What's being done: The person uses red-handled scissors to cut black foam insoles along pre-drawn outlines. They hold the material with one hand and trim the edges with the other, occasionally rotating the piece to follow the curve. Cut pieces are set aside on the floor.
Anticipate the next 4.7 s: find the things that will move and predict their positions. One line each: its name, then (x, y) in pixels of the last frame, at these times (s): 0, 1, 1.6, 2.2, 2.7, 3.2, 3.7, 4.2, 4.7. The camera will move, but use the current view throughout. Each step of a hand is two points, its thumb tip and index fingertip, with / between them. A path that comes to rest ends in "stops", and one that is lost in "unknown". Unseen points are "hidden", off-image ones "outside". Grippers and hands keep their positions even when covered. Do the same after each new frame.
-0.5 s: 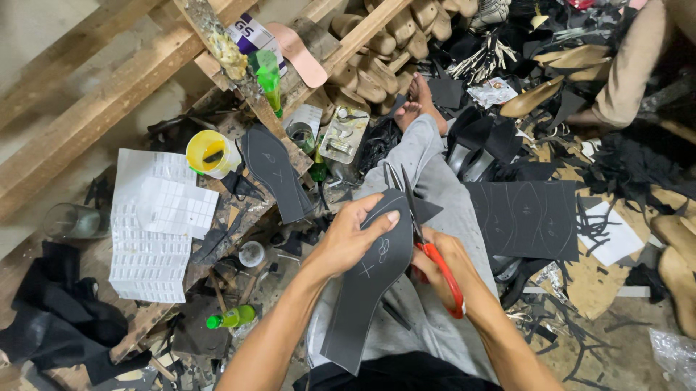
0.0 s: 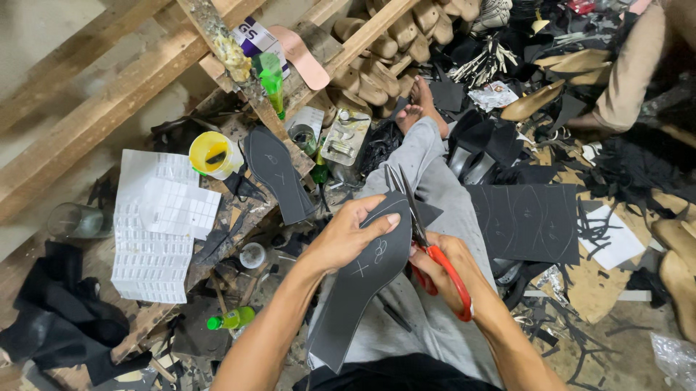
red-handled scissors: (425, 245) (437, 260) (417, 247) stops
black foam insole marked X: (362, 277) (327, 268) (316, 199) (324, 192) (325, 177) (328, 173) (345, 178) (354, 183) (361, 185)
left hand: (396, 218)/(405, 217) (382, 225)/(384, 234) (371, 204)/(370, 198) (380, 207)/(380, 206) (378, 206)/(376, 197) (375, 207)/(374, 196) (388, 217)/(388, 208) stops
right hand: (408, 246)/(416, 267) (421, 270)/(443, 288) (403, 253)/(414, 274) (400, 250)/(409, 265) (404, 254)/(420, 274) (407, 259)/(422, 279) (409, 256)/(417, 274) (403, 253)/(414, 268) (408, 257)/(418, 273)

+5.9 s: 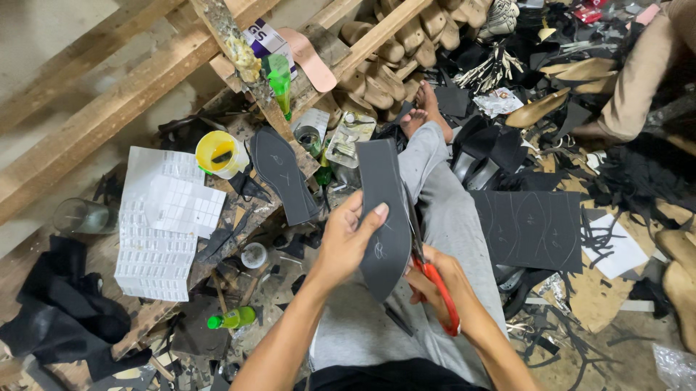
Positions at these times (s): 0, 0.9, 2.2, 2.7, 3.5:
red-handled scissors: (422, 261) (427, 266) (439, 246) (472, 231) (462, 234)
black foam insole marked X: (384, 217) (391, 244) (393, 241) (362, 181) (347, 183)
left hand: (384, 209)/(390, 200) (386, 201)/(392, 196) (364, 188)/(364, 189) (374, 222)/(356, 173) (347, 195)/(345, 176)
right hand: (403, 267)/(404, 269) (414, 266)/(402, 265) (428, 247)/(425, 257) (452, 229)/(450, 238) (445, 228)/(443, 238)

